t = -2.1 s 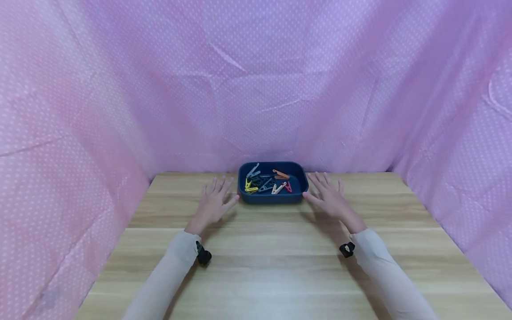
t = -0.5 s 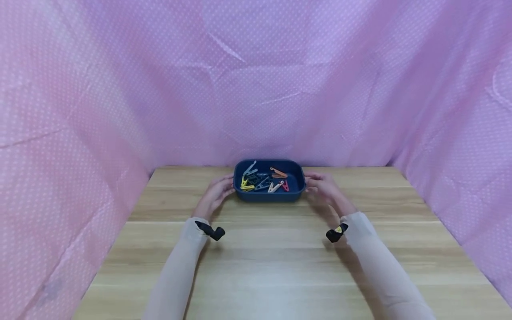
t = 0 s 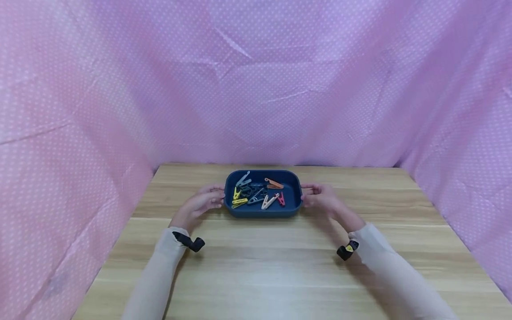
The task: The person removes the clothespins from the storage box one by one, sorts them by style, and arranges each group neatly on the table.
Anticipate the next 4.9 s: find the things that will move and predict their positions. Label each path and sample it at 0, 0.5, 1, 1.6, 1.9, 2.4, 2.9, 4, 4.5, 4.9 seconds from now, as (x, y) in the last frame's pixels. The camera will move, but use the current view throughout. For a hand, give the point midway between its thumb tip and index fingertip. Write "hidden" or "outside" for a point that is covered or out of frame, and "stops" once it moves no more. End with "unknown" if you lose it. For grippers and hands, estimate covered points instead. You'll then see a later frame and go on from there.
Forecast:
cream clothespin: (269, 202) (269, 202) (269, 202) (269, 202) (269, 202) (256, 208) (258, 207) (272, 185) (311, 174) (316, 182)
right hand: (301, 194) (300, 201) (296, 197) (268, 205) (266, 206) (263, 208) (265, 208) (282, 189) (316, 180) (318, 187)

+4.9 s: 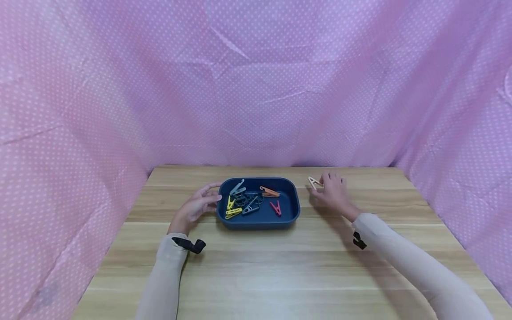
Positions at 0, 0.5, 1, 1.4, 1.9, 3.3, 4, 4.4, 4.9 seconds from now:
right hand: (316, 188) (312, 192) (311, 194) (310, 187) (298, 179) (272, 198) (269, 202) stops

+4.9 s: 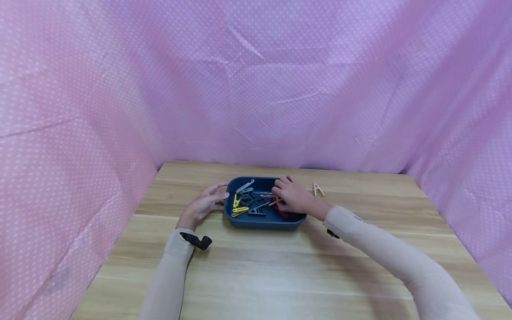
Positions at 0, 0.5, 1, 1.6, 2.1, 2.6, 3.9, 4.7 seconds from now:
orange clothespin: (276, 200) (284, 188) (320, 175) (331, 185) (331, 189) (331, 191) stops
right hand: (275, 200) (284, 190) (320, 181) (332, 192) (333, 196) (334, 200) (288, 191) (262, 212)

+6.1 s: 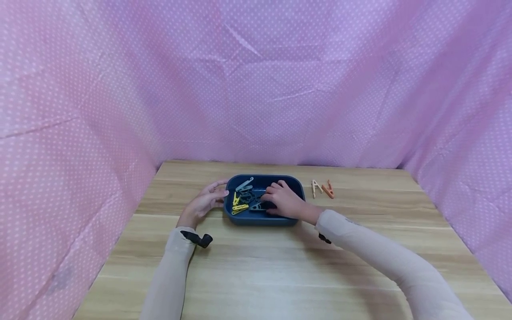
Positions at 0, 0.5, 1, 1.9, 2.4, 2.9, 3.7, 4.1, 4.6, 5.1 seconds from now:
dark teal-blue clothespin: (258, 207) (268, 198) (291, 188) (338, 177) (344, 182) (341, 186) stops
right hand: (262, 207) (273, 199) (297, 190) (341, 182) (347, 189) (344, 193) (342, 193) (343, 189) (334, 179) (307, 174)

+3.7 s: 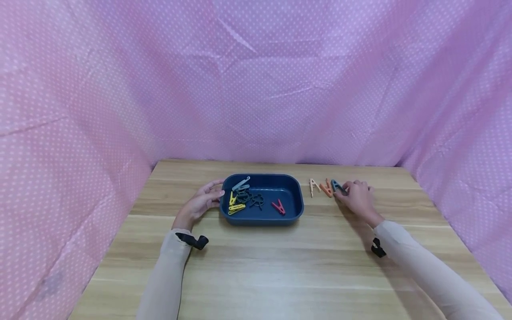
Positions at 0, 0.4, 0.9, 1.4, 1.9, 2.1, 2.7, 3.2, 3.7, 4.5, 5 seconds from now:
light blue clothespin: (241, 185) (241, 185) (241, 185) (241, 185) (241, 185) (241, 185) (241, 185) (240, 186) (241, 186) (252, 184) (280, 183)
right hand: (340, 192) (342, 188) (332, 178) (304, 174) (270, 179) (259, 182) (246, 181) (245, 181) (244, 178) (260, 177) (295, 181)

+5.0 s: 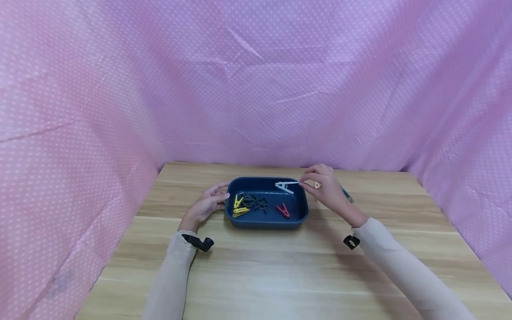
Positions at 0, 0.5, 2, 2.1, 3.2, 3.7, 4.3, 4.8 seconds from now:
light blue clothespin: (285, 186) (327, 178) (358, 192) stops
right hand: (300, 184) (344, 182) (370, 201) (370, 202) (363, 201) (340, 185) (294, 199) (283, 211)

